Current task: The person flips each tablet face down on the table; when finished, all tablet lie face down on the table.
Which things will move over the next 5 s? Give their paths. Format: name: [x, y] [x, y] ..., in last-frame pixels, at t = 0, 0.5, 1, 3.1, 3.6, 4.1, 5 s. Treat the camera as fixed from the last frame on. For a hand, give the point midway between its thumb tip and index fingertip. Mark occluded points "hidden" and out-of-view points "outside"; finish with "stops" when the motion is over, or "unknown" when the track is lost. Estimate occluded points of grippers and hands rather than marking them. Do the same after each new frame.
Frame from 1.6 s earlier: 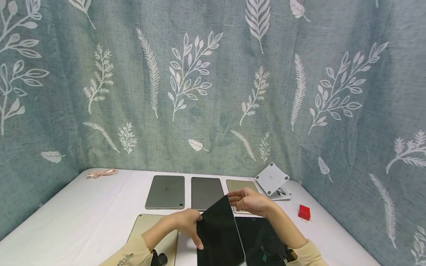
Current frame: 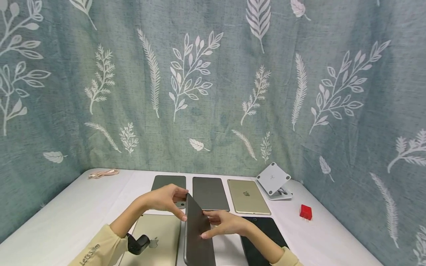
dark gray tablet: [198, 236] [212, 242] [213, 244] [217, 245] stops
dark gray tablet: [264, 242] [264, 242] [264, 242] [271, 244] [269, 237] [267, 234] [244, 235]
left hand: [195, 201] [198, 218] [198, 228] [246, 238] [250, 235] [264, 214] [234, 203]
right hand: [208, 220] [225, 229] [232, 233] [283, 220] [279, 202] [269, 200] [250, 224]

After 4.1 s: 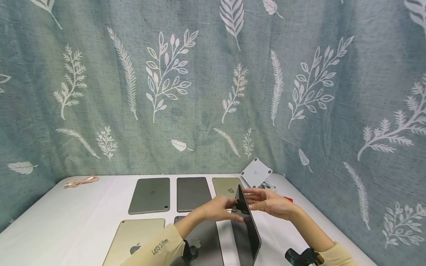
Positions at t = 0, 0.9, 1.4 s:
dark gray tablet: [246, 229] [224, 232] [238, 237]
left hand: [246, 209] [216, 201] [222, 215]
right hand: [249, 195] [233, 220] [246, 226]

